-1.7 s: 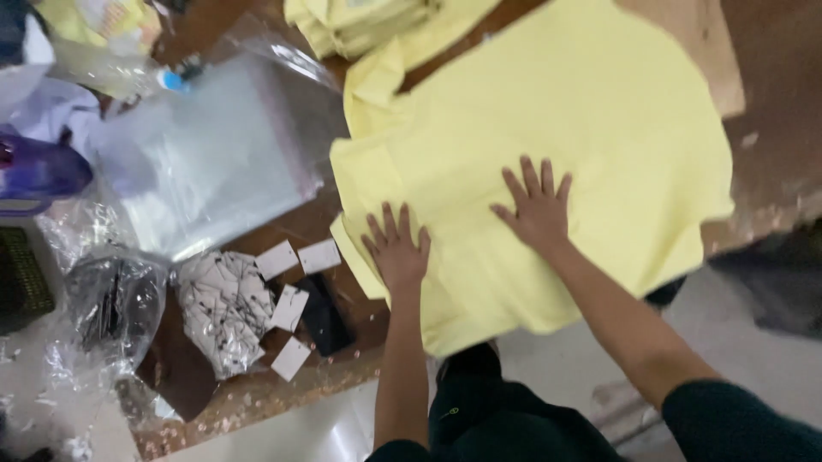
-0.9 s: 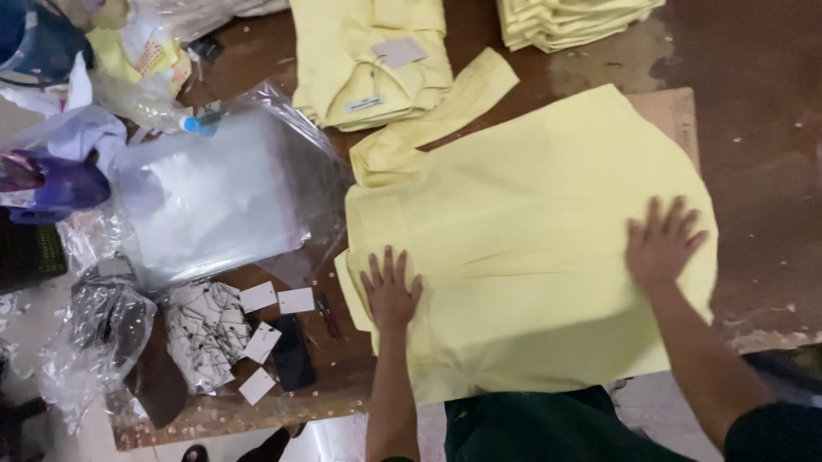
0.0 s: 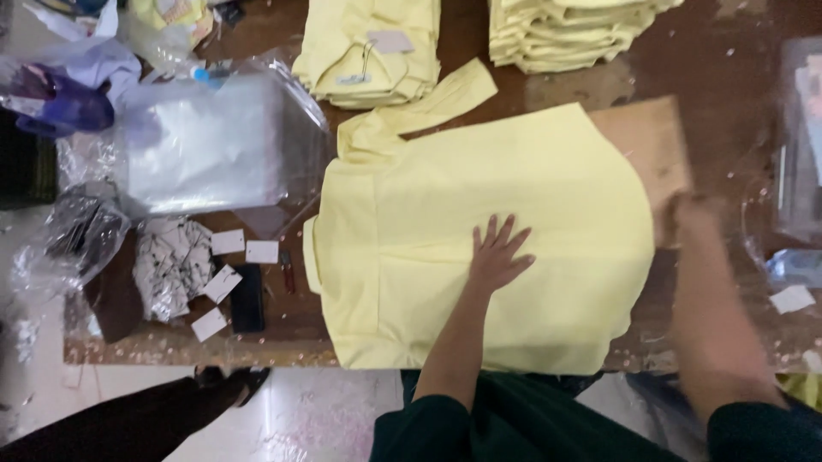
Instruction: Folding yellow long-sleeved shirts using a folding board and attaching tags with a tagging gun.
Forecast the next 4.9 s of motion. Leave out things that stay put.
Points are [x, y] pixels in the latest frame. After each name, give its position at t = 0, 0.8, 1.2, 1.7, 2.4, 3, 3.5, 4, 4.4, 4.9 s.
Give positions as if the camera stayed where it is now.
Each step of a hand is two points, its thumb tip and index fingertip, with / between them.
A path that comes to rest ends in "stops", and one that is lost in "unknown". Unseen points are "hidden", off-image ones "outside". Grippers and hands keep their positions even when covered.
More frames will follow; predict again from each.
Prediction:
yellow long-sleeved shirt: [478, 244] [478, 244] [478, 244] [478, 244] [478, 244] [478, 244] [478, 244] [491, 257] [482, 247] [481, 224]
wooden folding board: [636, 160] [499, 221] [442, 246] [391, 263] [358, 246] [359, 245] stops
left hand: [532, 260]/[529, 229] [345, 296]/[348, 287] [356, 284]/[351, 273] [350, 323]/[344, 324] [361, 296]/[353, 267] [357, 302]/[347, 278] [362, 389]/[350, 367] [360, 390]/[360, 377] [343, 317]/[330, 292] [343, 333]/[323, 322]

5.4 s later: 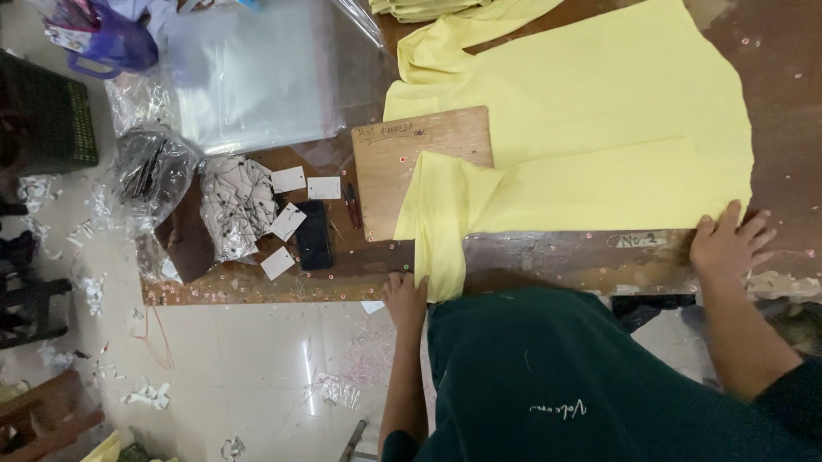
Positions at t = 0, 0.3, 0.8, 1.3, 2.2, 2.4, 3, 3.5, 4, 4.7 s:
yellow long-sleeved shirt: [565, 135] [564, 134] [563, 142] [565, 137] [571, 138] [573, 136] [562, 170] [561, 166] [556, 169] [574, 161]
left hand: [428, 280]/[414, 284] [451, 267]/[441, 269] [434, 216]/[447, 211] [439, 208]/[443, 201] [437, 60]/[406, 59] [432, 48]/[425, 53] [414, 176]/[418, 169] [431, 178]/[425, 172] [437, 187]/[428, 180] [462, 196]/[466, 186]
right hand: [705, 218]/[740, 202] [531, 268]/[532, 248] [500, 191]/[494, 155] [665, 172]/[619, 156] [649, 21]/outside [664, 22]/[664, 16] [696, 168]/[686, 153] [662, 133]/[666, 126] [509, 51]/[523, 56] [443, 183]/[434, 181]

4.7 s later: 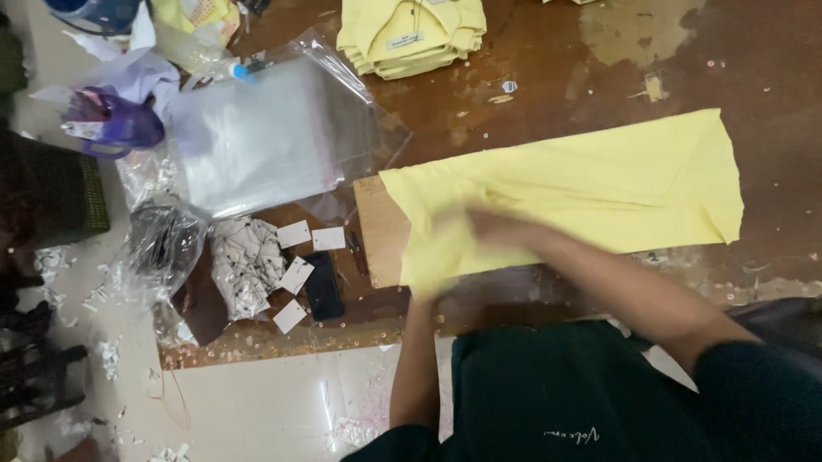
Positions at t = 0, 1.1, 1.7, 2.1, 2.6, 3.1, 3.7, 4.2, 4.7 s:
yellow long-sleeved shirt: [565, 199] [561, 225] [561, 225] [561, 225] [553, 229] [517, 222] [509, 229] [464, 221] [434, 223]
left hand: [461, 244]/[464, 232] [476, 267]/[460, 240] [472, 271]/[463, 245] [487, 253]/[470, 240] [696, 308]/[704, 269] [623, 295]/[626, 289] [616, 306]/[589, 294] [526, 286]/[524, 273] [377, 283]/[382, 282]
right hand: [441, 243]/[432, 239] [525, 209]/[538, 184] [553, 213]/[563, 188] [725, 226]/[748, 207] [715, 191]/[728, 174] [665, 170]/[659, 168] [652, 250]/[631, 240] [521, 227]/[530, 221] [373, 211]/[362, 209]

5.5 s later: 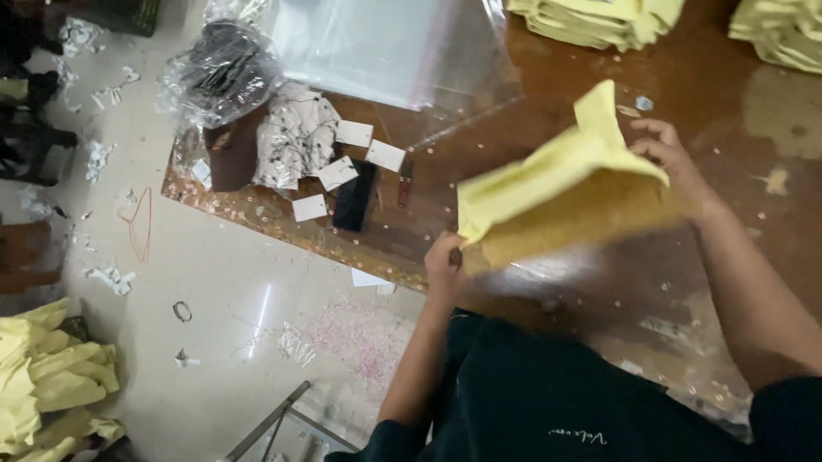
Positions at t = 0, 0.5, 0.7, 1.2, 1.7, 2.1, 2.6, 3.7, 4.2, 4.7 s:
yellow long-sleeved shirt: [559, 173] [568, 213] [570, 216] [582, 221] [575, 232] [576, 228] [604, 232] [574, 245] [565, 257] [513, 226]
wooden folding board: [572, 225] [588, 284] [586, 286] [566, 297] [561, 309] [553, 306] [611, 299] [755, 255] [749, 259] [749, 259]
left hand: [473, 247]/[469, 246] [518, 276]/[504, 258] [521, 269]/[508, 257] [542, 271]/[521, 262] [522, 273]/[505, 260] [521, 275]/[504, 257] [557, 283]/[543, 275] [518, 285]/[509, 281] [541, 292]/[504, 281] [481, 253]/[459, 242]
right hand: [630, 161]/[624, 143] [623, 231]/[628, 202] [612, 238]/[610, 214] [644, 261]/[655, 258] [630, 268]/[651, 244] [607, 244]/[602, 224] [618, 318]/[622, 319] [714, 301]/[718, 291] [605, 251]/[610, 258] [548, 225]/[554, 230]

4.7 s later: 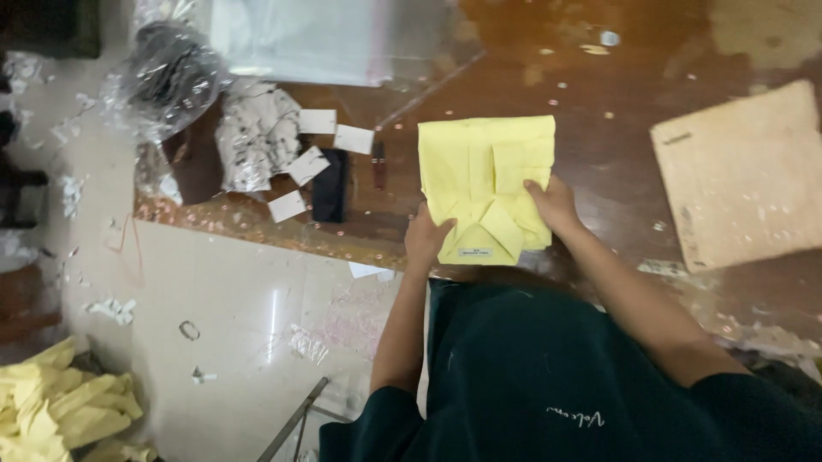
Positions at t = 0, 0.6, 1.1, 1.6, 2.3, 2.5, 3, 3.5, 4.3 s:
yellow long-sleeved shirt: [487, 186] [459, 181] [458, 184] [512, 183] [579, 178] stops
white hang tag with string: [307, 166] [309, 159] [288, 178] [354, 182] [550, 243] hidden hidden hidden hidden
left hand: [459, 219]/[436, 212] [313, 167]/[293, 150] [289, 172]/[256, 151] [355, 181]/[356, 177] [544, 246]/[555, 231] [560, 252]/[566, 238] [555, 237]/[562, 228] [575, 250]/[589, 236] [592, 244]/[588, 244]
right hand: [523, 178]/[531, 183] [498, 173]/[509, 181] [499, 177]/[510, 187] [562, 179]/[571, 185] [645, 244]/[636, 254] [682, 244]/[683, 261] [597, 261]/[596, 249] [575, 249]/[571, 247] [584, 260]/[581, 256]

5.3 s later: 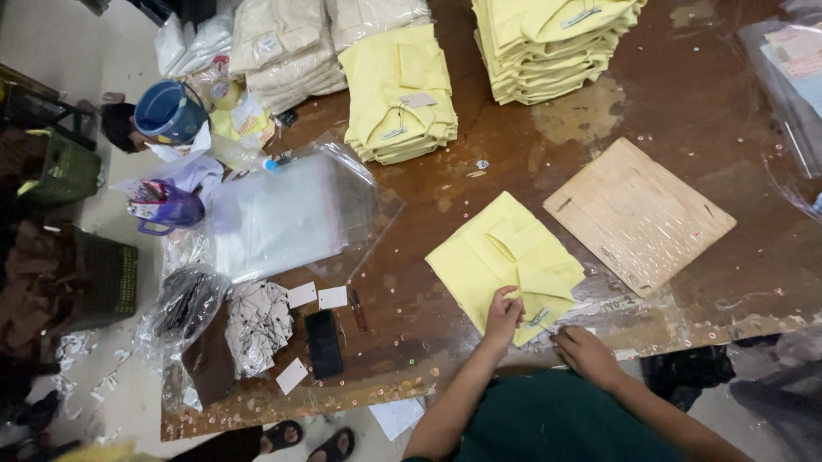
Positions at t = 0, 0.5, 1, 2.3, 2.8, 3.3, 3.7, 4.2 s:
yellow long-sleeved shirt: [506, 267] [506, 267] [506, 267] [506, 267] [506, 267] [506, 267] [505, 262] [469, 276]
white hang tag with string: hidden hidden [555, 352] hidden [552, 311] [527, 304] [525, 304] [491, 315]
left hand: [520, 299]/[519, 289] [539, 321]/[540, 302] [539, 319]/[541, 303] [529, 307]/[534, 302] [515, 319]/[511, 298] [516, 313]/[516, 300] [491, 322]/[467, 314] [472, 313]/[452, 302]
right hand: [554, 350]/[551, 338] [551, 324]/[549, 322] [545, 320]/[542, 318] [538, 343]/[540, 339] [568, 315]/[569, 305] [536, 315]/[536, 309] [580, 281]/[581, 277] [498, 258]/[508, 258]

